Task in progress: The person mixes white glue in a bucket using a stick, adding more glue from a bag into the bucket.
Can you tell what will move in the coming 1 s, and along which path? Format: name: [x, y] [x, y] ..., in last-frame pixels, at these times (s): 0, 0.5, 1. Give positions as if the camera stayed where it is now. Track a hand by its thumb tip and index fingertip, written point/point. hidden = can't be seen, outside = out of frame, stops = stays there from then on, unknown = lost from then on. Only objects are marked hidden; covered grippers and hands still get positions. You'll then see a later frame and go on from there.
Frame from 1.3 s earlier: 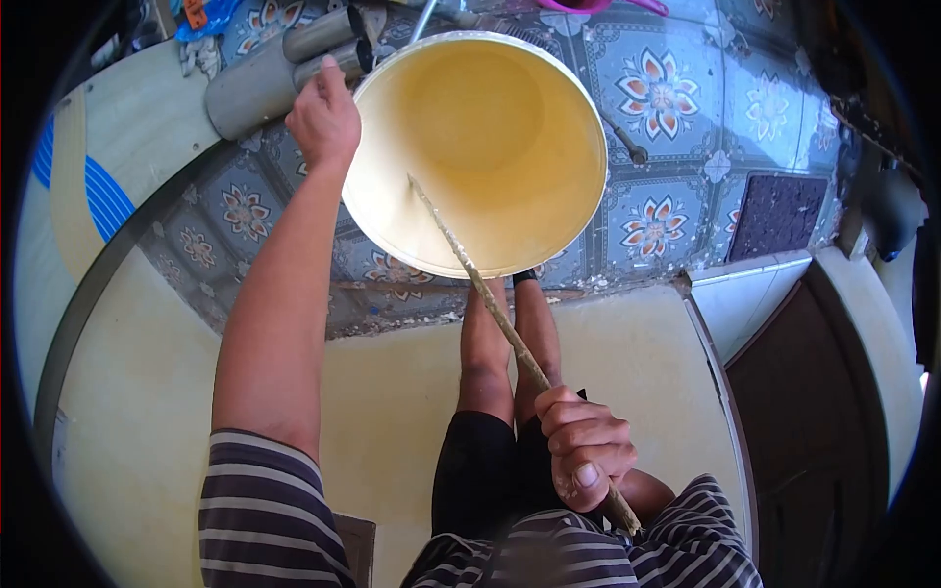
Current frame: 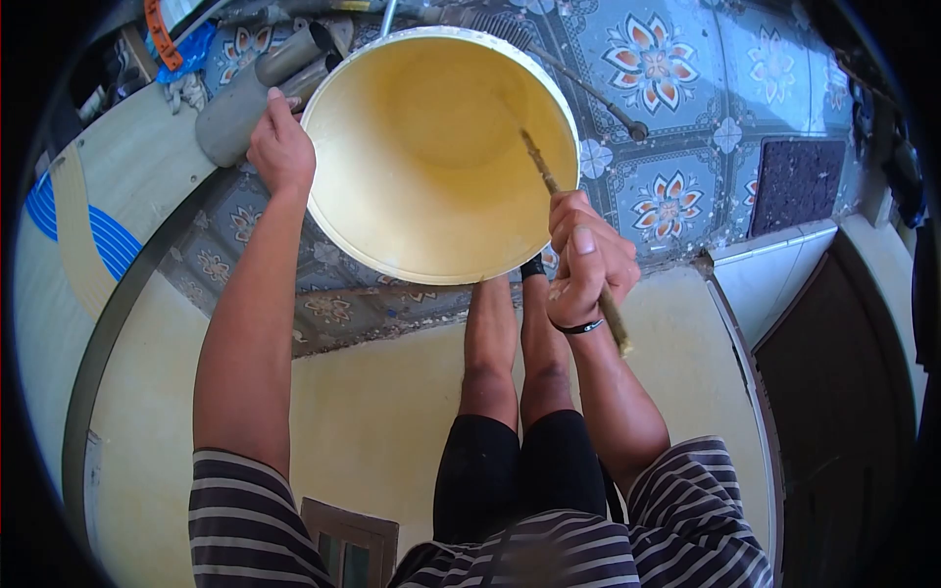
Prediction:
wooden stirring stick: [568, 220] [580, 236] [564, 248]
right hand: [595, 235]/[581, 269] [612, 265]/[593, 282] [619, 294]/[593, 319]

